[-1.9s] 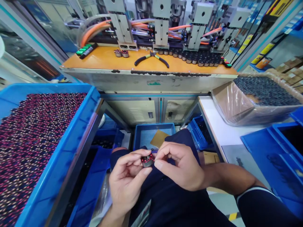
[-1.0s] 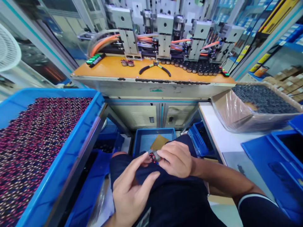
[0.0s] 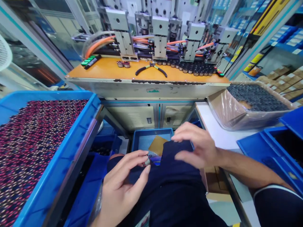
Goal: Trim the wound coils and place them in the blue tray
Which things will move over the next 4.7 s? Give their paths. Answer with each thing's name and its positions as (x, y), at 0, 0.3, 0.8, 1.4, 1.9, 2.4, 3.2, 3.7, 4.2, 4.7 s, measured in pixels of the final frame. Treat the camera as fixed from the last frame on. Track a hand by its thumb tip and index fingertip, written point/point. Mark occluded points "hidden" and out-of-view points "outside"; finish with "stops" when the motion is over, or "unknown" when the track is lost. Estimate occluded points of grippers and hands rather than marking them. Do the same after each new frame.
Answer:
red wound coil: (146, 162) (150, 167) (133, 153) (115, 157) (124, 157) (136, 154) (133, 158) (130, 156) (133, 156) (133, 158)
cutting pliers with green and black handles: (151, 66) (151, 66) (151, 66) (151, 69) (160, 135) (155, 169) (154, 169) (160, 162) (157, 167) (156, 167)
left hand: (147, 169)/(149, 161) (149, 173)/(152, 165) (132, 166)/(135, 160) (115, 166)/(113, 162) (122, 166)/(121, 160) (131, 161)/(131, 156) (129, 165)/(131, 159) (131, 164)/(120, 160) (132, 165)/(116, 160) (132, 168)/(118, 163)
right hand: (171, 153)/(169, 148) (155, 165)/(161, 162) (146, 111)/(152, 111) (151, 79)/(153, 74) (164, 141)/(155, 128) (165, 183)/(147, 160) (163, 182)/(144, 163) (170, 179)/(150, 158) (171, 186)/(146, 161) (169, 187)/(148, 176)

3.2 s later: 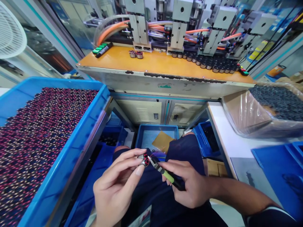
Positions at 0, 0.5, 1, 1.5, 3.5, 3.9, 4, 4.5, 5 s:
red wound coil: (144, 160) (141, 157) (144, 157) (143, 159) outside hidden hidden hidden hidden
cutting pliers with green and black handles: (164, 172) (171, 165) (167, 171) (166, 171) hidden (167, 61) (167, 59) stops
copper wound coil: (133, 54) (133, 54) (133, 54) (133, 54) (133, 54) (133, 54) (133, 54) (133, 54) (119, 51)
left hand: (140, 166)/(142, 162) (141, 165)/(132, 162) (142, 166)/(128, 162) (141, 169)/(129, 165) outside outside outside (130, 60)/(125, 48) (118, 48)/(109, 40)
right hand: (173, 188)/(155, 166) (180, 185)/(161, 161) (182, 195)/(158, 165) (180, 195)/(158, 180) unknown

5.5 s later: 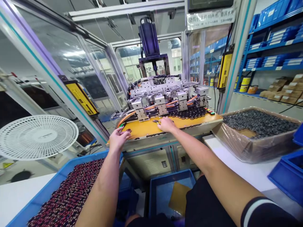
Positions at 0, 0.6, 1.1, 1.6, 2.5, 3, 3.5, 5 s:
copper wound coil: (121, 132) (114, 153) (134, 214) (150, 217) (154, 221) (157, 222) outside outside
left hand: (126, 130)/(124, 128) (123, 152)/(113, 146) (139, 223)/(114, 203) outside/(133, 205) outside/(147, 211) outside/(156, 211) outside/(163, 217) outside/(160, 223)
right hand: (158, 126)/(161, 123) (157, 125)/(159, 122) (148, 207)/(147, 207) outside/(161, 215) (160, 210)/(167, 213) (161, 217)/(170, 215) (167, 212)/(169, 209) (165, 226)/outside

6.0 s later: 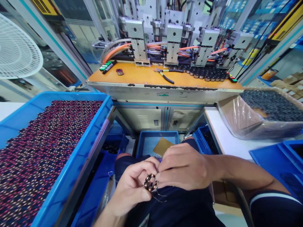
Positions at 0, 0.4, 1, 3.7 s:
copper wound coil: (151, 183) (154, 174) (151, 181) (139, 174)
left hand: (149, 200)/(156, 177) (157, 192)/(157, 164) (138, 211)/(138, 184) (146, 197)/(132, 181)
right hand: (159, 187)/(161, 181) (161, 175)/(160, 176) (163, 176)/(161, 179) (151, 165)/(151, 174)

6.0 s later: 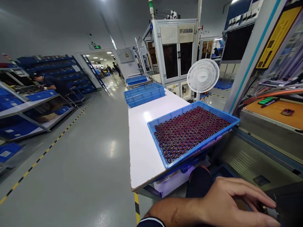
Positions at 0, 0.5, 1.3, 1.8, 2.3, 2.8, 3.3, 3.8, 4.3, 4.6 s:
copper wound coil: hidden hidden (268, 192) (280, 193) (283, 204) (287, 212) (285, 211) (288, 212) (289, 218) (287, 218)

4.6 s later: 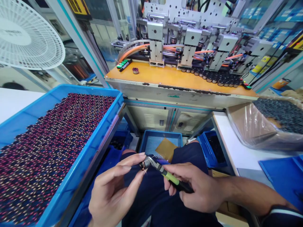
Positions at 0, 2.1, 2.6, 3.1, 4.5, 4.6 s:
cutting pliers with green and black handles: (167, 174) (172, 74) (172, 73) (173, 71) (187, 74) (187, 74)
copper wound coil: (145, 164) outside hidden hidden hidden hidden
red wound coil: (135, 71) (135, 71) (135, 71) (130, 68) (157, 165) (157, 166)
left hand: (140, 176)/(128, 170) outside (100, 84)/(93, 74) (139, 71)/(130, 55) (159, 168)/(138, 147) (159, 169)/(138, 146)
right hand: (182, 199)/(162, 190) (174, 79)/(177, 75) (171, 77)/(174, 78) (169, 77)/(173, 77) (169, 174)/(172, 168) (170, 174)/(173, 167)

